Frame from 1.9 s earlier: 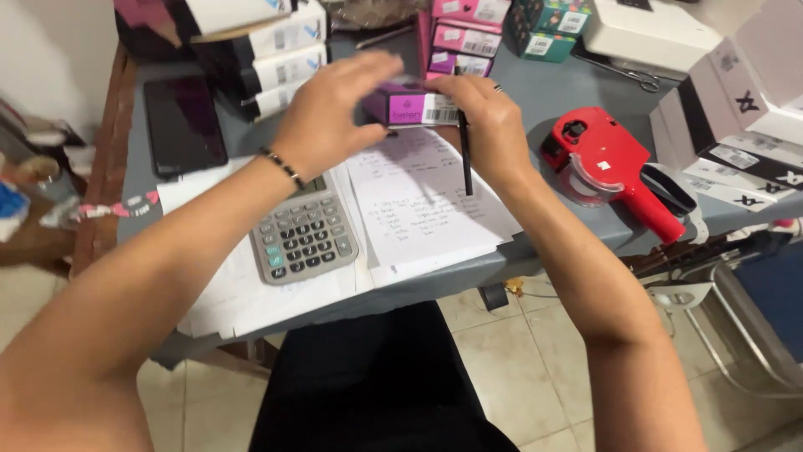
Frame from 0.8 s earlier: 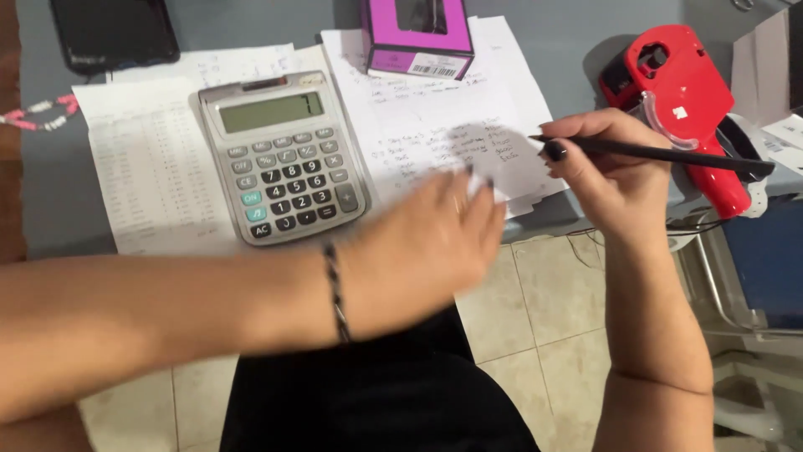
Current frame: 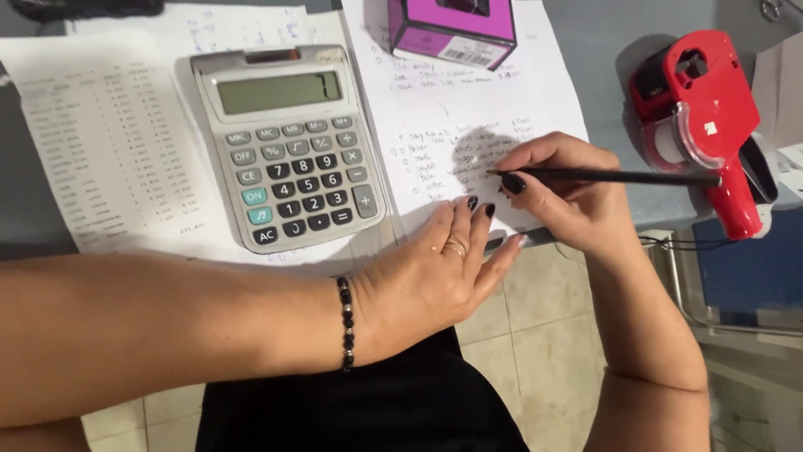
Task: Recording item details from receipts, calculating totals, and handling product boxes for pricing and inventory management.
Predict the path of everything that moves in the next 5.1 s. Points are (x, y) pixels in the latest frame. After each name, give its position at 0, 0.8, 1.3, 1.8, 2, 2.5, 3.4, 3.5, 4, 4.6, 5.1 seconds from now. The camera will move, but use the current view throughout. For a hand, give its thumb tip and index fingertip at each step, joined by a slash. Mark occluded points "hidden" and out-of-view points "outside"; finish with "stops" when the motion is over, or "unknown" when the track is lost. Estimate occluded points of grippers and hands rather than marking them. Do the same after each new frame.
black pen: (607, 176) (598, 183) (604, 184) (593, 184) (590, 188) (595, 183) (609, 177) (605, 181) (623, 181) (603, 186) (600, 188)
left hand: (474, 270)/(519, 240) (475, 265)/(499, 232) (480, 268)/(501, 234) (483, 271)/(503, 231) (482, 269)/(504, 231) (482, 269)/(505, 231) (480, 271)/(507, 234) (480, 270)/(505, 232) (481, 253)/(503, 227) stops
right hand: (509, 181)/(503, 167) (494, 186)/(496, 187) (500, 189)/(497, 183) (491, 194)/(494, 189) (488, 193)/(489, 189) (492, 190)/(494, 185) (499, 185)/(502, 182) (498, 187)/(502, 184) (523, 183)/(519, 172) (499, 196)/(502, 190) (496, 194)/(499, 187)

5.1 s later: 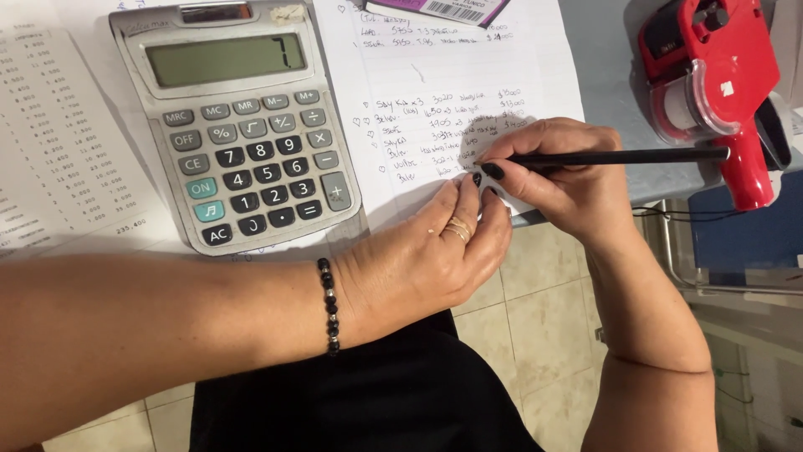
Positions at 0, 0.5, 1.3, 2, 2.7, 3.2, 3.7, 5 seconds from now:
black pen: (606, 158) (604, 157) (610, 155) (619, 151) (625, 150) (625, 154) (628, 147) (643, 143)
right hand: (489, 167)/(492, 160) (488, 164)/(492, 158) (493, 164)/(494, 162) (498, 164)/(501, 160) (503, 160)/(508, 156) (504, 159)/(508, 154) (505, 155)/(510, 153) (521, 150)/(527, 155)

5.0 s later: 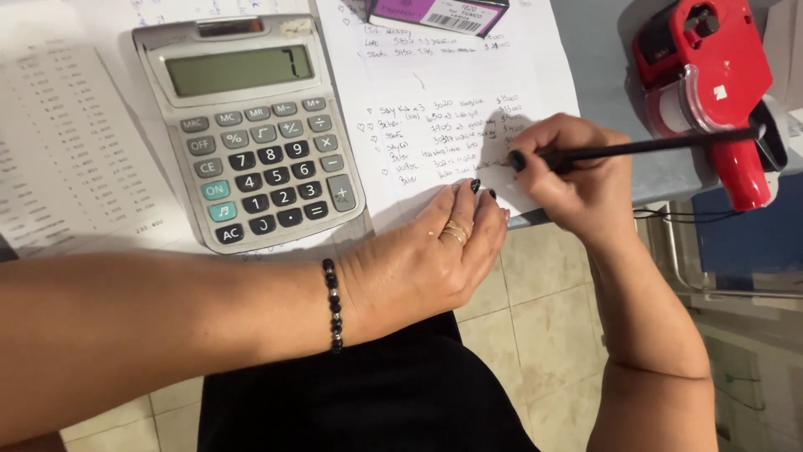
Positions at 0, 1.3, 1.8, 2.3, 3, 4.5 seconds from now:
black pen: (634, 147) (419, 230) (354, 170) outside outside outside
long printed receipt: (75, 146) (75, 146) (30, 156) outside outside outside
left hand: (472, 245)/(505, 215) (54, 49)/outside outside unknown
right hand: (517, 156)/(523, 160) (360, 260)/(350, 189) (271, 214)/(226, 118) outside outside outside

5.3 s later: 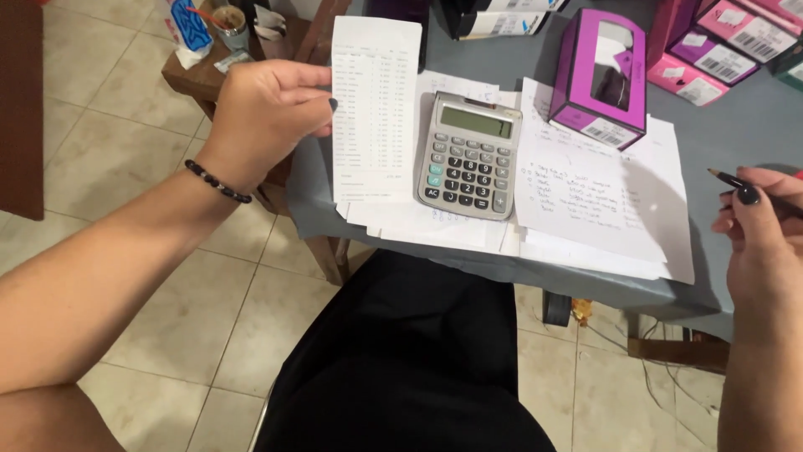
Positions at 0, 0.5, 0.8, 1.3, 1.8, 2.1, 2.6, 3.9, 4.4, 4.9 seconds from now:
black pen: (768, 198) outside (783, 224) (747, 215) (741, 209) (746, 210) (749, 212) (794, 200) outside outside
long printed receipt: (374, 110) (400, 148) stops
right hand: (746, 190)/(745, 178) (724, 241)/(723, 240) (672, 232)/(666, 229) (652, 241)/(650, 236) (650, 242)/(654, 242) (654, 240)/(655, 241) (657, 243)/(660, 246) (699, 222)/(696, 231) outside/(787, 184) (745, 206)/(737, 195)

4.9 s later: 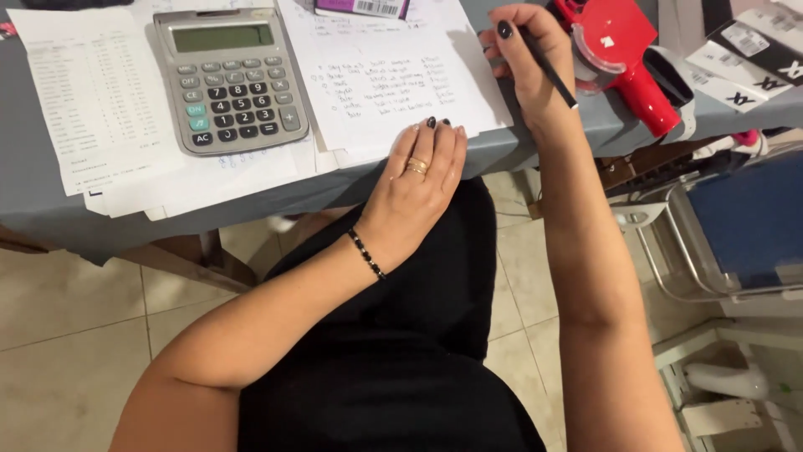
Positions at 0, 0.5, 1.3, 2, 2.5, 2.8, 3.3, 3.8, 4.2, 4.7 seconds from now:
black pen: (543, 64) (499, 41) outside hidden hidden hidden hidden hidden hidden hidden
red price label gun: (611, 46) (611, 46) (605, 51) (515, 268) (493, 262) (493, 261) (492, 264) stops
left hand: (440, 149)/(461, 127) (428, 201)/(455, 167) (432, 253)/(450, 222) (529, 278)/(526, 206) (504, 269)/(500, 211) (502, 268)/(499, 212) (497, 276)/(494, 217) (500, 283)/(491, 220) stops
right hand: (501, 23)/(495, 17) (514, 13)/(505, 40) (606, 102)/(653, 31) (480, 317)/(488, 296) (531, 257)/(525, 248) (527, 260)/(521, 251) (524, 264)/(521, 255) (519, 265)/(518, 257) (518, 266)/(520, 255) (519, 270)/(522, 261)

